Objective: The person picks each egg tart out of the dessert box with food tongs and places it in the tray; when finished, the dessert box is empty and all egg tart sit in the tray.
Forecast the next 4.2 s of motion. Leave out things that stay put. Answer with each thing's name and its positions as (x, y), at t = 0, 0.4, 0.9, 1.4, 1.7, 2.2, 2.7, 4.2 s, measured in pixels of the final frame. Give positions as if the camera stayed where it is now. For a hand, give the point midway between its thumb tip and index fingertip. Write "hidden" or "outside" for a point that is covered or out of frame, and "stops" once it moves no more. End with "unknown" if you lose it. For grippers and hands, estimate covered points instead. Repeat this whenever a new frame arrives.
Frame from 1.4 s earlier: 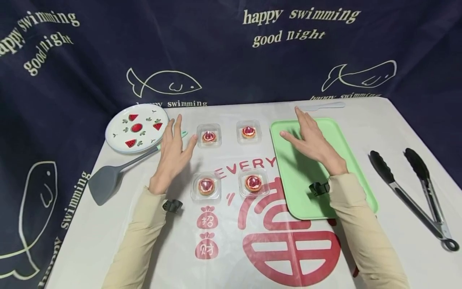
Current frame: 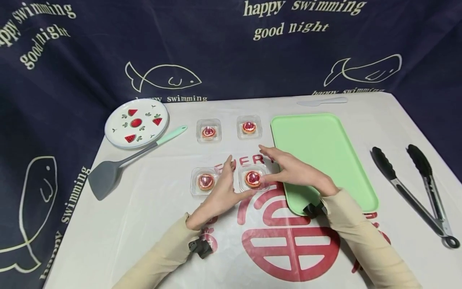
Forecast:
left hand: (246, 173) (248, 177) (250, 174) (252, 175) (253, 175) (253, 175) (255, 177) (252, 169)
right hand: (264, 162) (260, 173) (258, 179) (259, 178) (258, 178) (258, 178) (260, 178) (268, 171)

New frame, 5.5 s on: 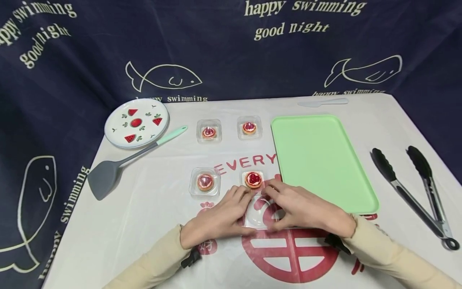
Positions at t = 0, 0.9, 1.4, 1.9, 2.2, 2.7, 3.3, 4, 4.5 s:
left hand: (262, 212) (250, 197) (208, 169) (202, 181) (205, 181) stops
right hand: (269, 213) (265, 196) (253, 173) (237, 169) (227, 170) (217, 177) (219, 182) stops

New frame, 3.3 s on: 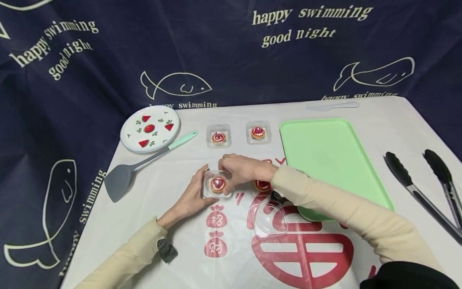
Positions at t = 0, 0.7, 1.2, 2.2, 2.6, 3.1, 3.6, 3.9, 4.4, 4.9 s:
clear plastic clamshell dessert box: (217, 185) (217, 184) (217, 183) (217, 177) (216, 178) (218, 184) (218, 196) (219, 199) stops
left hand: (217, 182) (217, 183) (216, 182) (215, 174) (213, 172) (212, 176) (217, 199) (220, 215) (221, 223) (225, 215)
right hand: (228, 185) (227, 184) (227, 185) (227, 165) (225, 171) (225, 177) (229, 201) (230, 214) (233, 222) (239, 199)

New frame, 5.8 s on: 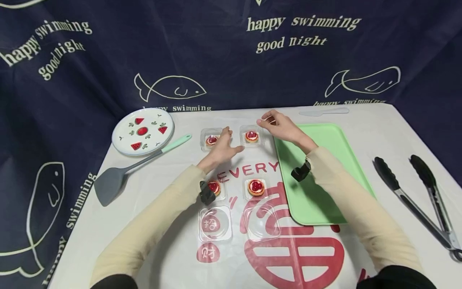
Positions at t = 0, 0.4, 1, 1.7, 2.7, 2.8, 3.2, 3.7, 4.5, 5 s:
left hand: (241, 137) (244, 134) (250, 136) (252, 134) (252, 135) (252, 135) (252, 136) (251, 133) (249, 128) (253, 128)
right hand: (265, 120) (263, 119) (259, 133) (259, 134) (259, 134) (259, 133) (259, 133) (260, 133) (262, 126) (261, 128)

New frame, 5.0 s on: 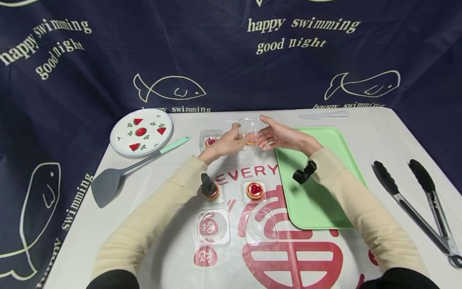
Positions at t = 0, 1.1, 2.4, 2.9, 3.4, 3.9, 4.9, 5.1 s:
clear plastic clamshell dessert box: (250, 133) (251, 150) stops
left hand: (253, 129) (253, 156) (213, 134) (207, 140) (211, 140) stops
right hand: (260, 130) (263, 157) (266, 151) (253, 149) (234, 140) (220, 138) stops

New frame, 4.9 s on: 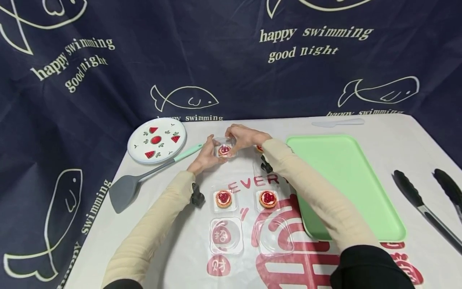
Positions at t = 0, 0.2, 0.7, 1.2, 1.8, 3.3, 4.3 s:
clear plastic clamshell dessert box: (224, 149) (225, 148) (225, 146) (225, 145) (226, 143) (224, 159) (223, 161)
left hand: (226, 149) (226, 149) (224, 146) (226, 143) (226, 139) (222, 166) (220, 171)
right hand: (232, 147) (231, 146) (231, 147) (231, 143) (237, 131) (234, 165) (235, 168)

